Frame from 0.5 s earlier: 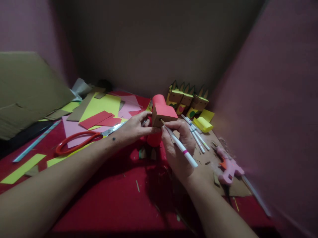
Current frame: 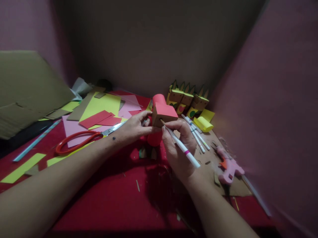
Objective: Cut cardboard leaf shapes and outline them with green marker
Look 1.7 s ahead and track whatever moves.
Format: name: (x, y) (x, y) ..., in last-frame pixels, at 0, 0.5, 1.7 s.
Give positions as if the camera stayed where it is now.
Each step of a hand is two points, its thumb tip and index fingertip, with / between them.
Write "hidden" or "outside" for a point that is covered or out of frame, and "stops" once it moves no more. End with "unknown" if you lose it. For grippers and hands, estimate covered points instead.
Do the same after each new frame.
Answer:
red paper and cardboard figure: (160, 119) hidden (149, 97)
white marker with magenta band: (181, 144) (194, 139) (211, 119)
right hand: (164, 128)/(164, 130) (170, 127)/(173, 129) (174, 106)/(180, 108)

